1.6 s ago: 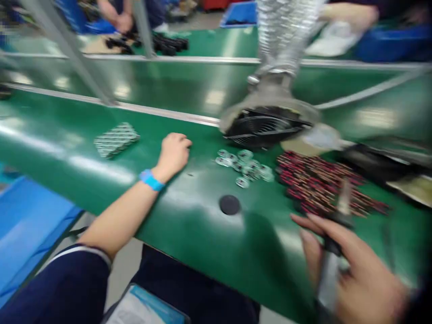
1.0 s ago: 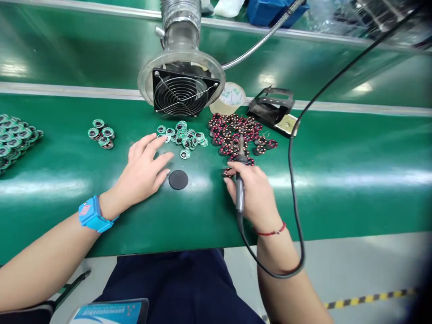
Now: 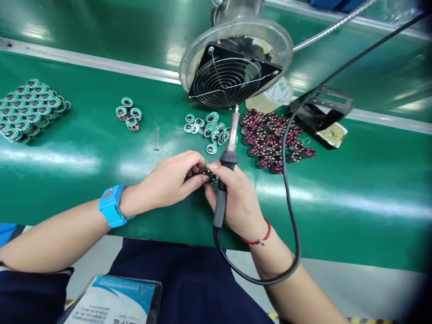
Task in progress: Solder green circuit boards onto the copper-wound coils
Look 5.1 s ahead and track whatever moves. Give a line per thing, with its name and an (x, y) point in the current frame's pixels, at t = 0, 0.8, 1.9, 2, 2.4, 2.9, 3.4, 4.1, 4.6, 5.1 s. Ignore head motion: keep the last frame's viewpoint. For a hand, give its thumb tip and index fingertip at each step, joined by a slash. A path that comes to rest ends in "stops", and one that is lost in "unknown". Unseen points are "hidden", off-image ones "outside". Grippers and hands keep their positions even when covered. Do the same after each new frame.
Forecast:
soldering iron: (225, 176) (223, 178) (220, 173) (218, 173) (234, 173) (247, 177) (262, 182) (232, 181) (225, 177) (227, 172)
copper-wound coil: (208, 174) (205, 177) (205, 173) (204, 174) (204, 174) (204, 174) (201, 174) (198, 174) (199, 178) (205, 177)
round green circuit board: (195, 129) (195, 129) (195, 129) (195, 129) (195, 129) (208, 150) (230, 174) (209, 176) stops
left hand: (204, 177)/(203, 176) (203, 166)/(193, 175) (192, 175)/(198, 169) (192, 176)/(197, 169) (180, 131)/(184, 123) (209, 152)/(207, 146) (232, 174)/(222, 178) (198, 177)/(199, 172) (195, 169)/(196, 175) (200, 172)/(201, 175)
right hand: (208, 182)/(204, 166) (200, 182)/(202, 169) (200, 177)/(202, 165) (198, 177)/(201, 167) (222, 182)/(219, 161) (218, 180)/(236, 160) (216, 183)/(259, 161) (205, 184)/(220, 158) (204, 182)/(210, 158) (203, 179)/(212, 158)

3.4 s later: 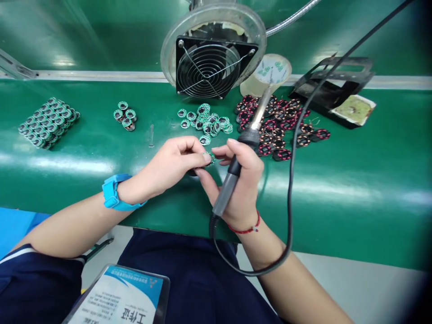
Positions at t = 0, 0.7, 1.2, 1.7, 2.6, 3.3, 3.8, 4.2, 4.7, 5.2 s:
soldering iron: (238, 162) (218, 167) (212, 165) (210, 158) (219, 175) (225, 179) (229, 182) (249, 182) (213, 171) (212, 170)
round green circuit board: (210, 159) (197, 165) (196, 165) (196, 164) (194, 164) (199, 165) stops
left hand: (213, 159)/(203, 164) (192, 169)/(193, 164) (187, 161)/(188, 166) (192, 163)/(192, 166) (189, 161)/(189, 165) (189, 161)/(190, 164) (188, 162)/(190, 164) (188, 162)/(190, 164) (187, 162)/(190, 165) (188, 164)/(196, 169)
right hand: (200, 170)/(225, 140) (196, 174)/(203, 145) (196, 173)/(196, 147) (193, 169)/(193, 146) (206, 167)/(202, 148) unknown

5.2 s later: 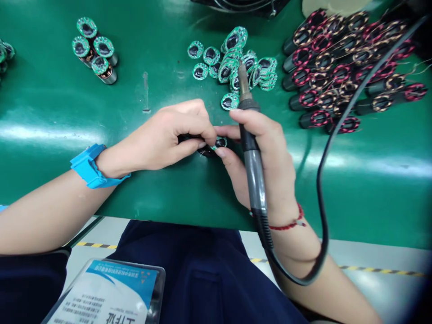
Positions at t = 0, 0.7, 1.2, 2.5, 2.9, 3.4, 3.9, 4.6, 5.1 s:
soldering iron: (251, 151) (250, 150) (250, 151) (256, 155) (250, 162) (275, 168) (287, 167) (307, 166) (318, 163)
left hand: (202, 140)/(214, 148) (209, 142)/(205, 142) (199, 136)/(205, 141) (207, 141)/(206, 147) (204, 138)/(204, 144) (198, 136)/(201, 146) (201, 136)/(201, 143) stops
right hand: (219, 149)/(223, 112) (218, 148)/(220, 114) (219, 148)/(221, 115) (220, 153)/(233, 113) (223, 152)/(215, 131) (240, 150)/(253, 109) unknown

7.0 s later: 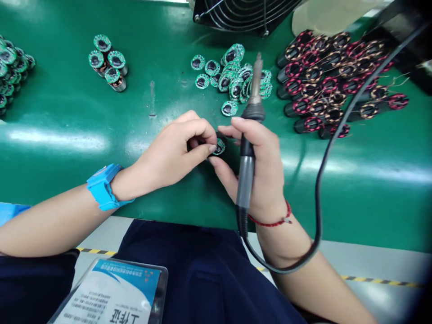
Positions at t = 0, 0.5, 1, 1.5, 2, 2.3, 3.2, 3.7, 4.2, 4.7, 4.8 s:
soldering iron: (248, 148) (254, 170) (292, 167) (301, 170) (297, 170) (280, 164) (249, 153) (256, 146) (257, 147) (261, 151) (261, 151)
round green circuit board: (218, 147) (218, 147) (217, 147) (217, 147) (217, 147) (217, 147) (219, 148) (223, 148) (223, 150) stops
left hand: (206, 146)/(211, 150) (204, 141)/(207, 147) (202, 141)/(205, 148) (201, 140)/(204, 147) (201, 139)/(204, 148) (201, 139)/(204, 148) (203, 143)/(206, 150) (206, 146)/(208, 152) (212, 148)/(214, 149) stops
right hand: (212, 158)/(225, 123) (226, 154)/(218, 135) (255, 151)/(268, 115) (315, 171)/(281, 144) (300, 166)/(275, 146) unknown

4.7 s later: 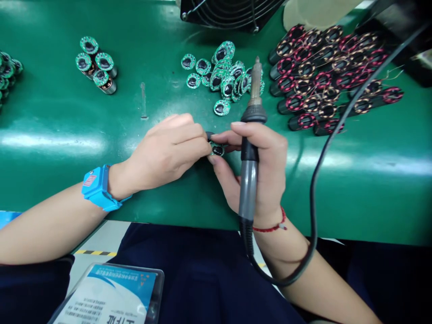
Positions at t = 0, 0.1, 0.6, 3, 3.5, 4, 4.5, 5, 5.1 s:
soldering iron: (250, 151) (250, 152) (250, 150) (226, 161) (215, 166) (348, 136) (407, 75) (306, 104) (321, 111)
copper-wound coil: (214, 150) (214, 151) (209, 148) (212, 152) (210, 160) (154, 106) (118, 82) (114, 80) (114, 80)
round green circuit board: (217, 149) (218, 150) (216, 149) (213, 153) (208, 156) (153, 102) (118, 76) (114, 77) (114, 77)
left hand: (206, 149)/(200, 159) (205, 148)/(201, 157) (196, 143)/(197, 150) (209, 139)/(203, 131) (233, 152)/(211, 156) (167, 106)/(155, 97) (121, 75)/(115, 56) (172, 108)/(171, 95) (189, 124)/(192, 114)
right hand: (212, 159)/(229, 125) (213, 159)/(228, 126) (212, 159)/(230, 124) (198, 163)/(198, 131) (195, 166)/(191, 135) (319, 108)/(307, 77) (371, 49)/(346, 37) (285, 109)/(285, 85) (274, 116)/(285, 83)

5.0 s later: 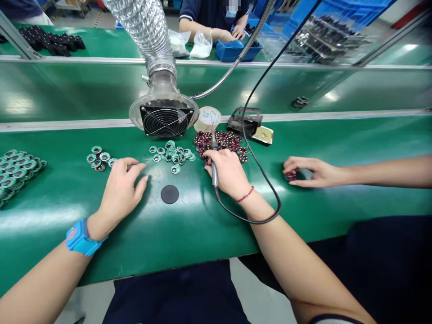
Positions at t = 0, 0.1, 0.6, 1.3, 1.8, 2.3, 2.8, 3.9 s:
soldering iron: (215, 165) (215, 170) (198, 190) (186, 192) (185, 193) (177, 200) (182, 197) (180, 190)
red copper-wound coil: hidden (200, 168) (164, 189) (168, 194) (167, 196) (163, 202) (167, 199) (168, 191)
left hand: (146, 176)/(146, 168) (156, 184)/(158, 177) (164, 192)/(167, 185) (170, 199)/(160, 199) (156, 182)/(149, 185) (163, 190)/(155, 203) (165, 198)/(158, 203) (145, 173)/(141, 180)
right hand: (208, 167)/(203, 158) (200, 173)/(196, 160) (173, 195)/(181, 173) (170, 202)/(170, 179) (167, 205)/(169, 181) (167, 207)/(155, 191) (167, 207)/(163, 187) (171, 196)/(165, 181)

